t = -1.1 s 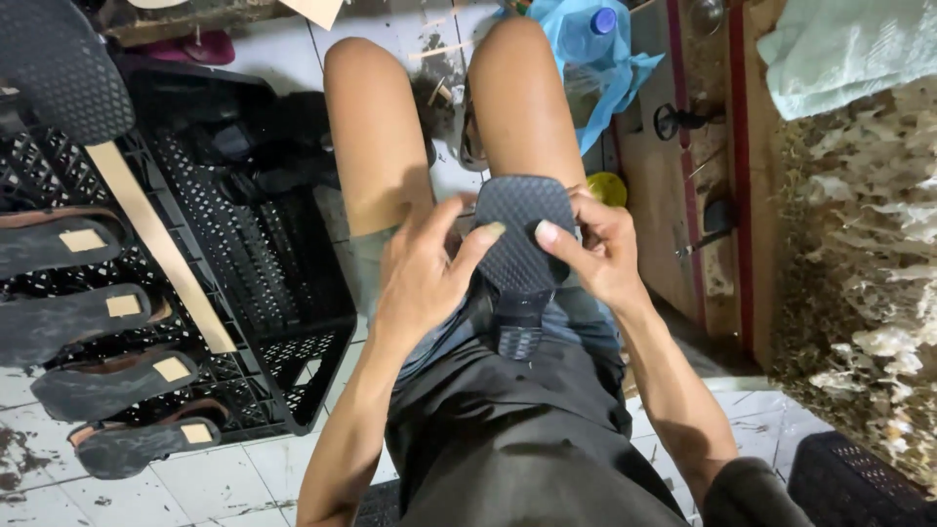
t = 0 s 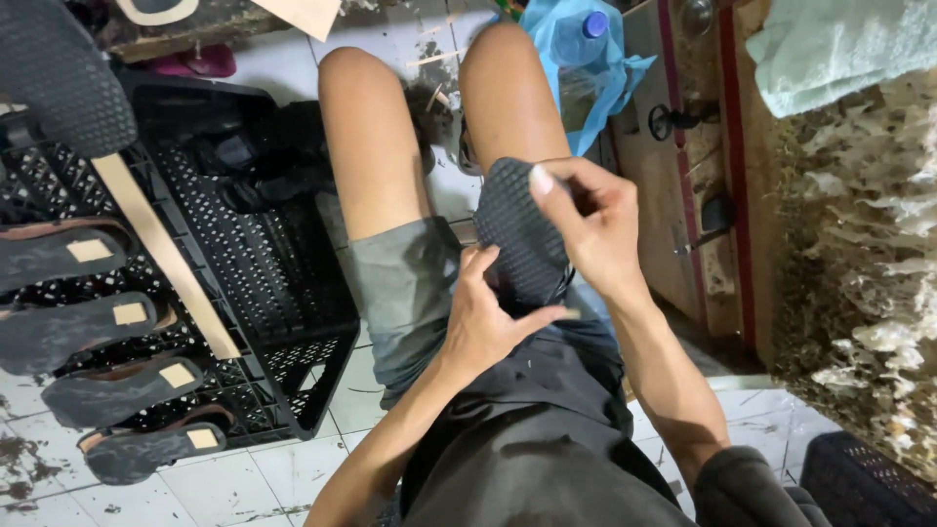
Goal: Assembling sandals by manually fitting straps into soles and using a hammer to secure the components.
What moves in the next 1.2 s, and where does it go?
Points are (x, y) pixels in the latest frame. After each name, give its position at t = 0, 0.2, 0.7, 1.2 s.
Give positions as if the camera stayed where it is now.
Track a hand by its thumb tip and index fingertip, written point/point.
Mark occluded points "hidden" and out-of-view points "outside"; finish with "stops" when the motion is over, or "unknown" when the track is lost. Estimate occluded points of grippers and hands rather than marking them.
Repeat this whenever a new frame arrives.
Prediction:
black strappy sandal: (524, 242) (455, 232) (444, 176) (429, 191)
left hand: (560, 308)/(488, 245) (491, 280)/(439, 212) (454, 223)/(425, 185) (400, 143)/(386, 131)
right hand: (540, 172)/(533, 178) (565, 209)/(558, 170) (523, 225)/(523, 263) (508, 231)/(513, 258)

